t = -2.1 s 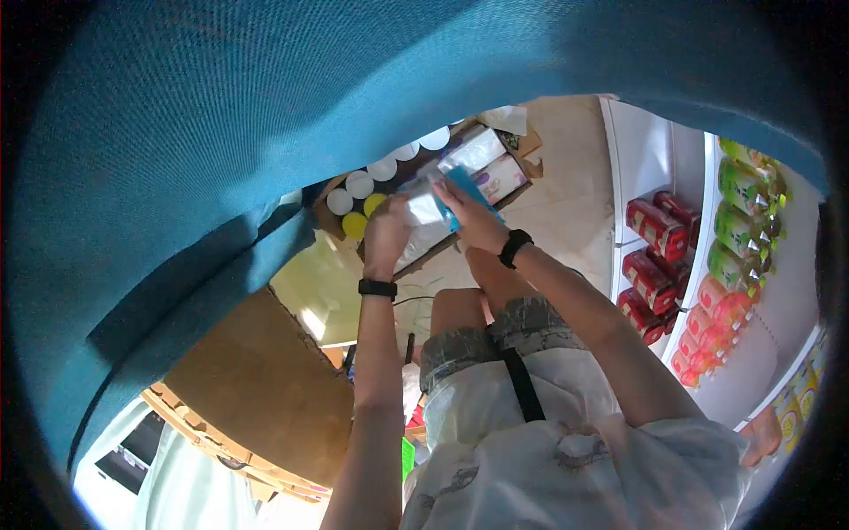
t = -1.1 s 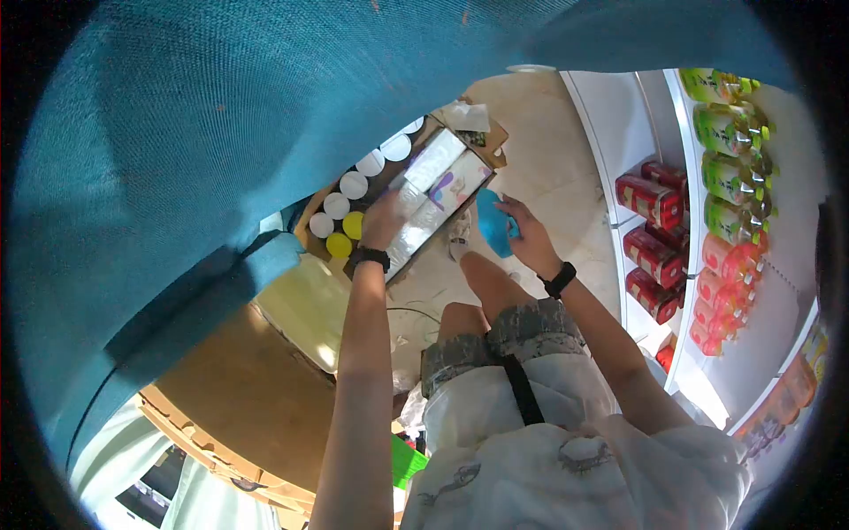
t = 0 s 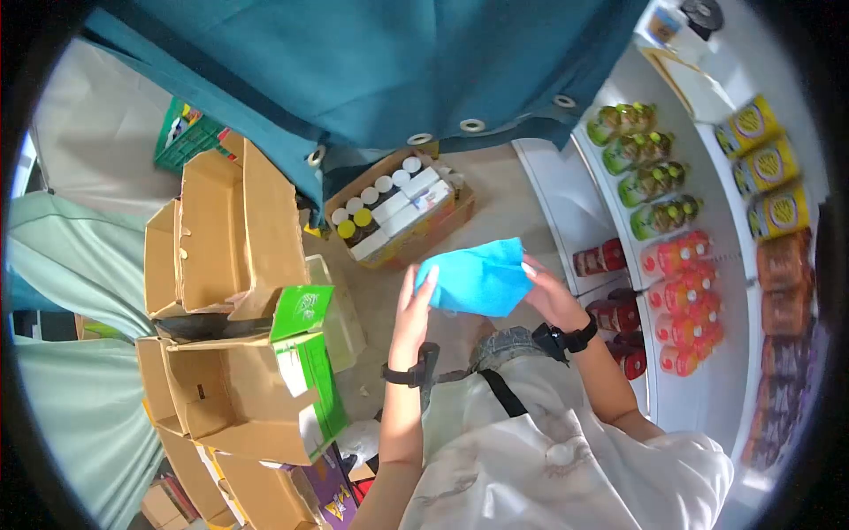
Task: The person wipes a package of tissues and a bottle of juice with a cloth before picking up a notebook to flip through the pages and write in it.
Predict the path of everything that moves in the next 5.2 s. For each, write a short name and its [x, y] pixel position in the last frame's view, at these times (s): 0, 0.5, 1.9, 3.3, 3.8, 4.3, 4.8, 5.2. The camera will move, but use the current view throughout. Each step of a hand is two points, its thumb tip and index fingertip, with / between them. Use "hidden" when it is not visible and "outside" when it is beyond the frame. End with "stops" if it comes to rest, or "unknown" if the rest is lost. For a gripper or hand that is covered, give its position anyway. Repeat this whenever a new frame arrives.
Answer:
blue cloth: [475, 278] [555, 368] [701, 431] [698, 429] [711, 374] [697, 368] [672, 393] [728, 311]
pink-labeled juice bottle: [678, 360] [678, 360] [678, 360] [678, 360] [678, 360] [679, 362] [642, 393] [692, 311]
left hand: [433, 273]/[436, 271] [510, 342]/[508, 309] [678, 434]/[684, 419] [694, 423]/[691, 417] [672, 408]/[671, 400] [661, 361]/[656, 357] [657, 273]/[655, 271] [696, 320]/[718, 281]
right hand: [527, 269]/[504, 255] [597, 373]/[581, 352] [724, 422]/[722, 415] [711, 426]/[702, 417] [713, 370]/[713, 371] [694, 359]/[698, 361] [669, 388]/[671, 394] [723, 310]/[731, 308]

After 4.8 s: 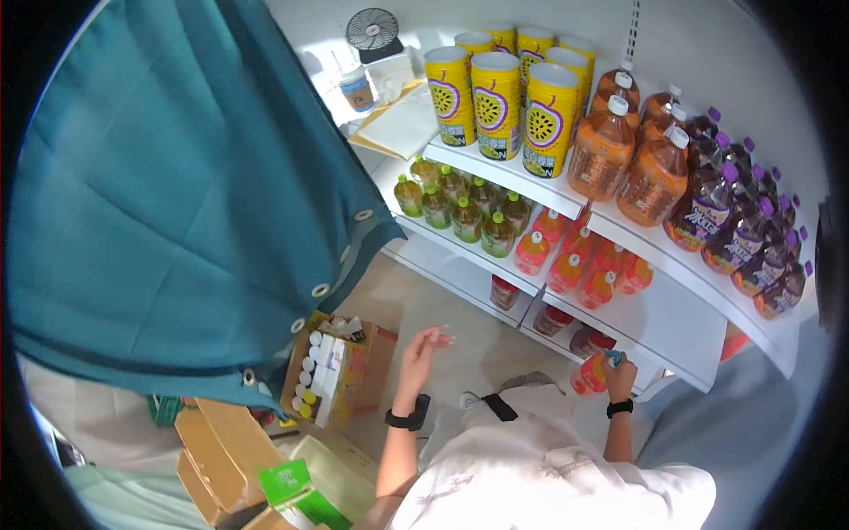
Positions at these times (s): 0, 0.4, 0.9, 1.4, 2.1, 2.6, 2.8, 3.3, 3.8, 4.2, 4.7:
blue cloth: [614, 358] [535, 298] [436, 199] [453, 157] [405, 124] [436, 159] [444, 163] [427, 143] [411, 164] [369, 113] [398, 151]
pink-labeled juice bottle: [593, 375] [518, 305] [429, 217] [397, 148] [380, 148] [403, 157] [412, 156] [392, 160] [353, 133] [359, 145] [361, 144]
left hand: [437, 335]/[444, 329] [508, 336]/[505, 283] [458, 252]/[438, 206] [427, 181]/[371, 142] [407, 175]/[367, 140] [408, 177]/[390, 131] [418, 182]/[397, 127] [425, 201]/[385, 158] [384, 161]/[333, 130] [386, 173]/[341, 140] [383, 171]/[343, 144]
right hand: [605, 358]/[615, 358] [527, 305]/[538, 292] [436, 214]/[432, 195] [451, 179]/[444, 148] [411, 136]/[402, 118] [446, 154]/[431, 167] [456, 160]/[436, 168] [433, 143]/[418, 150] [409, 148]/[399, 161] [376, 127]/[367, 110] [397, 147]/[384, 161]

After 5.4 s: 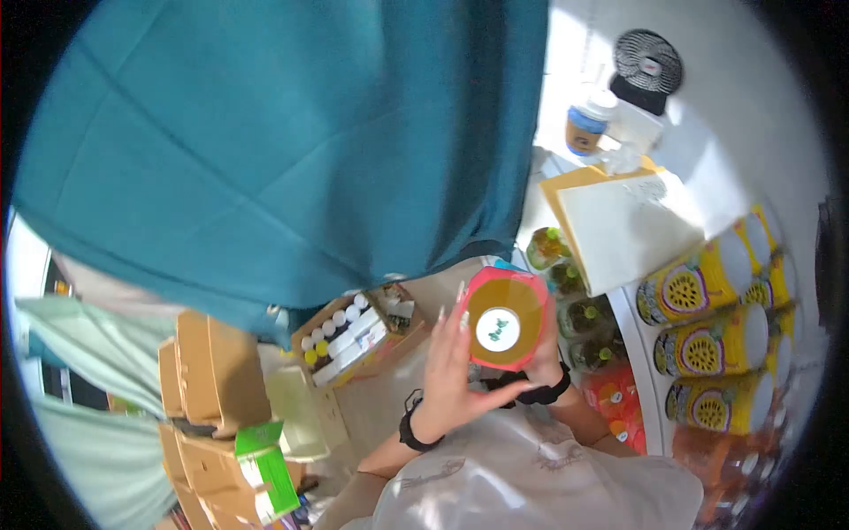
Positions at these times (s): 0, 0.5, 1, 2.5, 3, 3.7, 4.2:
blue cloth: [503, 265] [410, 356] hidden [208, 387] [209, 386] [219, 399] [276, 440]
pink-labeled juice bottle: [504, 319] [380, 394] [278, 475] [181, 415] [216, 412] [208, 420] [183, 447]
left hand: [522, 383]/[474, 319] [419, 412]/[363, 381] [299, 490]/[258, 461] [174, 409]/[173, 412] [214, 409]/[210, 402] [201, 411]/[195, 404] [207, 467]/[198, 454]
right hand: [542, 300]/[516, 287] [430, 369]/[403, 358] [322, 436]/[318, 432] [202, 383]/[204, 374] [207, 392]/[211, 382] [213, 390]/[220, 382] [268, 427]/[273, 430]

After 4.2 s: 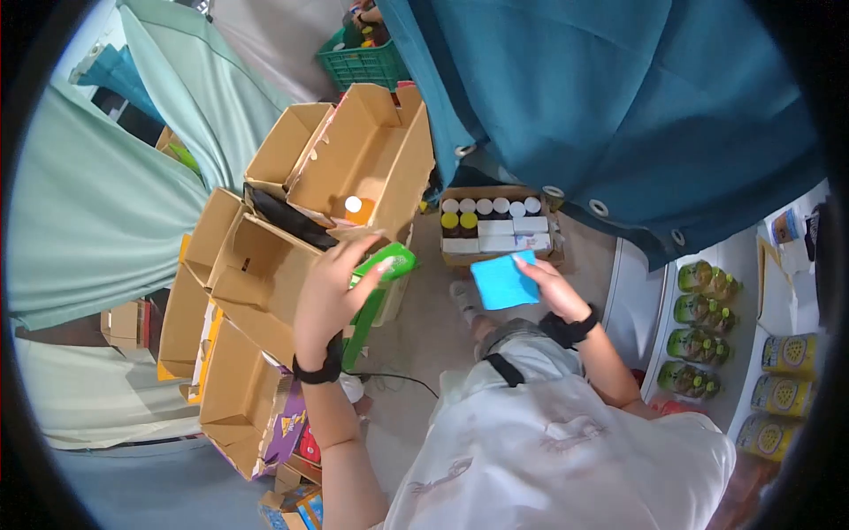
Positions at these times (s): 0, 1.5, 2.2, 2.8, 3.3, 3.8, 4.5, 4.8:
blue cloth: [504, 281] [764, 350] [757, 355] stops
left hand: [383, 266]/[378, 237] [793, 282]/[800, 285] unknown
right hand: [519, 259]/[500, 267] [763, 356]/[766, 350] [758, 358]/[758, 351] stops

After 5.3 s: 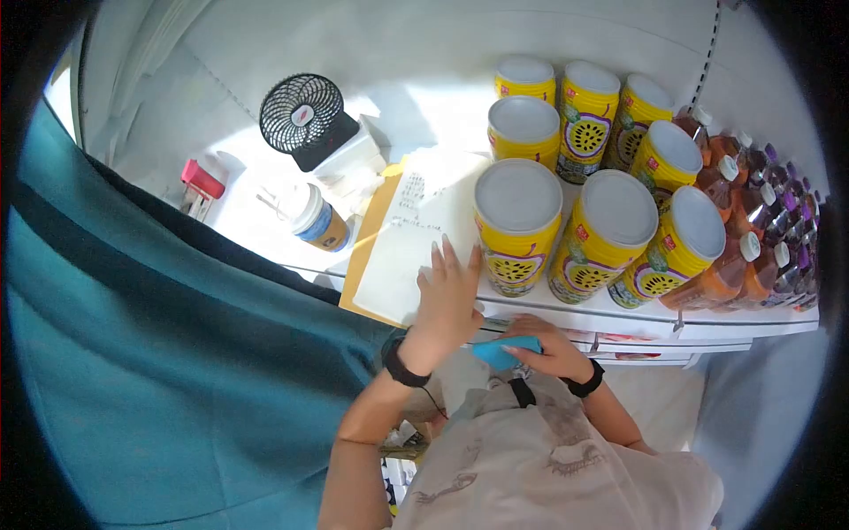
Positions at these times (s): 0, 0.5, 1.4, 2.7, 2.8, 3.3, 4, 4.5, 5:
blue cloth: [503, 351] [503, 353] [479, 350] hidden hidden hidden hidden hidden hidden
notebook with yellow cover: [413, 238] [408, 243] [275, 257] [444, 355] [443, 353] [460, 349] [470, 338] [462, 327] [460, 326]
left hand: [472, 308]/[469, 254] [443, 302]/[444, 260] [293, 411]/[264, 396] [387, 395]/[391, 396] [386, 396]/[392, 394] [354, 370]/[350, 357] [354, 144]/[298, 153] [342, 143]/[293, 160] [339, 144]/[290, 161]
right hand: [511, 353]/[504, 342] [512, 354]/[502, 342] [498, 346]/[469, 333] [494, 374]/[476, 363] [493, 370]/[477, 361] [492, 362]/[473, 353] [494, 342]/[476, 334] [491, 338]/[475, 330] [490, 337]/[473, 326]

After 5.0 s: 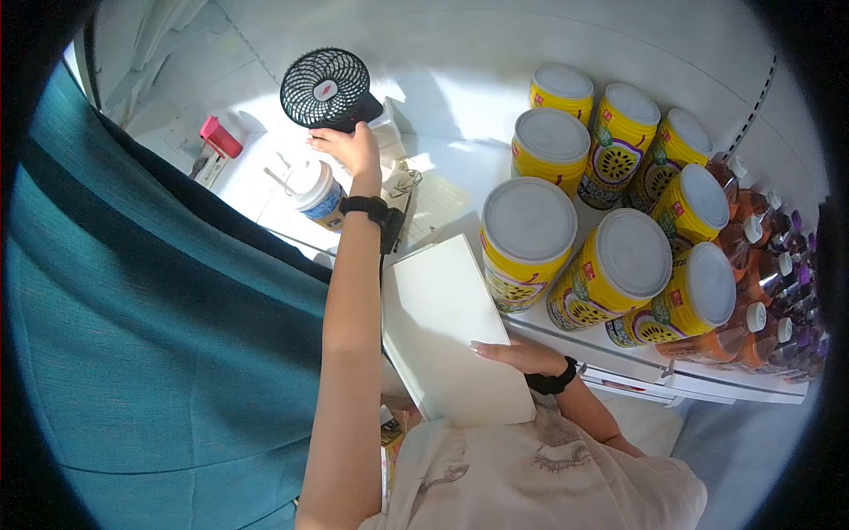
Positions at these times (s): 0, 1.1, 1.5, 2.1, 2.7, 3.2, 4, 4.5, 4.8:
blue cloth: hidden hidden hidden hidden hidden hidden hidden [407, 424] [438, 395]
notebook with yellow cover: [450, 334] [448, 329] [445, 327] [447, 328] [446, 330] [442, 336] [346, 359] [352, 369] [370, 347]
left hand: [359, 125]/[308, 134] [307, 109]/[307, 124] [309, 110]/[305, 125] [315, 103]/[299, 127] [327, 106]/[299, 134] [383, 233]/[356, 192] [321, 413]/[320, 413] [362, 427]/[357, 409] [395, 424]/[371, 394]
right hand: [478, 349]/[464, 334] [476, 344]/[461, 333] [476, 342]/[460, 334] [474, 348]/[464, 335] [475, 346]/[461, 337] [473, 355]/[462, 332] [401, 353]/[400, 347] [381, 410]/[370, 388] [395, 368]/[385, 348]

